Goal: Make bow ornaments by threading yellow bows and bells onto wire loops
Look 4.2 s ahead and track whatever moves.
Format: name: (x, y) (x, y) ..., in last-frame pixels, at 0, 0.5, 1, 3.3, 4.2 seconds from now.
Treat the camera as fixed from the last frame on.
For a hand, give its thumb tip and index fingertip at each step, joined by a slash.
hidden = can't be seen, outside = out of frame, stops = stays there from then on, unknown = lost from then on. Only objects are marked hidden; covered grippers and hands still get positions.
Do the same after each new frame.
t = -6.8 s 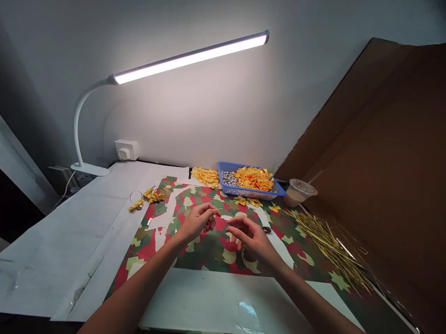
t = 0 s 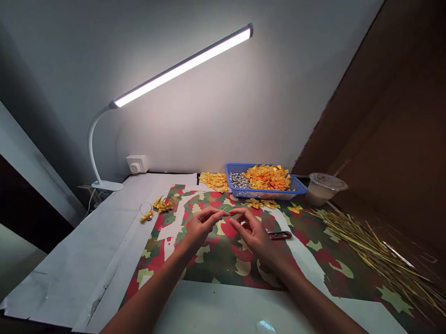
thin gold wire: (228, 214) (224, 225) (220, 233) hidden hidden
left hand: (223, 212)/(228, 217) (228, 212)/(230, 216) (217, 212)/(221, 216) (225, 184)/(222, 179) (225, 216)/(230, 207)
right hand: (232, 217)/(229, 214) (222, 233)/(221, 239) (224, 245)/(227, 253) (288, 187)/(292, 188) (283, 190)/(288, 191)

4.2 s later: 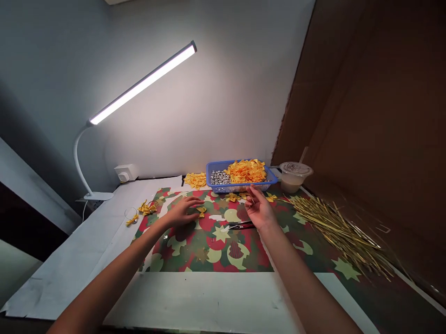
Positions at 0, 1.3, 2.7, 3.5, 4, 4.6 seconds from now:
yellow ribbon bow: (201, 211) (205, 220) (216, 249) stops
thin gold wire: hidden (209, 215) (223, 240) (220, 249) stops
left hand: (199, 215)/(205, 206) (202, 217)/(202, 219) (207, 250)/(214, 260) (209, 251)/(214, 262) stops
right hand: (247, 186)/(252, 187) (210, 212)/(213, 210) (223, 246)/(216, 244) (228, 248)/(214, 245) stops

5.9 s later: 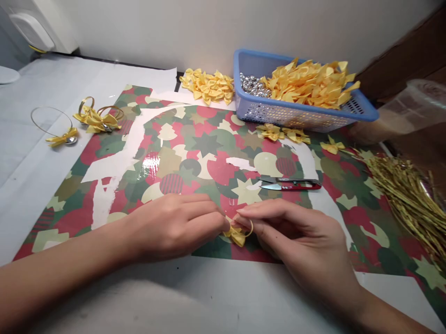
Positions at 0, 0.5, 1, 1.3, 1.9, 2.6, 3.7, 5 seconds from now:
yellow ribbon bow: (236, 234) (236, 233) (237, 230) (238, 228) (231, 218) (226, 202) (203, 173) (201, 156)
thin gold wire: (249, 229) (245, 227) (247, 222) (243, 214) (240, 226) (224, 191) (211, 208) (208, 199)
left hand: (218, 224)/(223, 234) (221, 231)/(218, 237) (221, 224)/(226, 233) (221, 214)/(224, 225) (218, 207)/(221, 218) (208, 199)/(204, 209) (191, 173)/(179, 194) (193, 160)/(186, 170)
right hand: (246, 220)/(239, 220) (244, 219)/(235, 220) (239, 215)/(235, 213) (240, 207)/(238, 205) (238, 203)/(232, 219) (225, 210)/(219, 220) (218, 245)/(226, 256) (216, 232)/(230, 250)

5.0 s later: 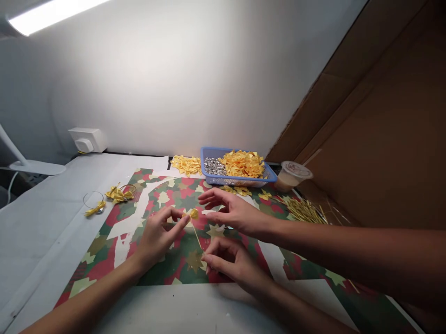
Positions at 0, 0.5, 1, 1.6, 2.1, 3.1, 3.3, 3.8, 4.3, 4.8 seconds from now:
yellow ribbon bow: (192, 214) (192, 220) (191, 221) (192, 223) (192, 222) (193, 220) (194, 221) (198, 235) stops
thin gold wire: (197, 238) (197, 240) (199, 239) (198, 240) (198, 240) (199, 240) (199, 242) (203, 248) (210, 250) (211, 255)
left hand: (189, 217)/(185, 223) (189, 217)/(184, 227) (189, 216)/(184, 226) (190, 217)/(185, 226) (189, 217)/(185, 227) (190, 217)/(184, 227) (190, 217)/(185, 227) (191, 229)/(184, 234) (200, 252)/(213, 249) (198, 245)/(206, 248)
right hand: (202, 255)/(210, 267) (203, 254)/(212, 263) (203, 256)/(211, 263) (203, 257)/(211, 264) (204, 258)/(212, 265) (203, 260)/(209, 267) (203, 260)/(209, 266) (206, 253)/(211, 260) (208, 247)/(212, 256) (210, 241)/(212, 258)

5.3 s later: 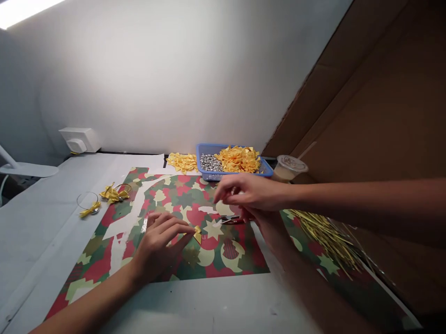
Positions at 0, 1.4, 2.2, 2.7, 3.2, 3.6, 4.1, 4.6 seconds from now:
yellow ribbon bow: (197, 233) (195, 234) (194, 234) (194, 238) (194, 243) (195, 245) (196, 256) (196, 260)
thin gold wire: hidden hidden hidden (198, 260) (192, 264) (192, 265) (194, 270) hidden
left hand: (192, 231)/(193, 233) (191, 228)/(190, 230) (189, 228)/(188, 234) (188, 263)/(191, 265) (189, 243)/(190, 235) (190, 243)/(187, 242) (189, 252)/(187, 254) (191, 258)/(187, 258)
right hand: (214, 207)/(213, 215) (224, 196)/(231, 208) (204, 235)/(195, 226) (202, 239)/(197, 237) (200, 241)/(196, 238) (200, 244)/(199, 244) (200, 252)/(207, 255) (200, 257)/(207, 259)

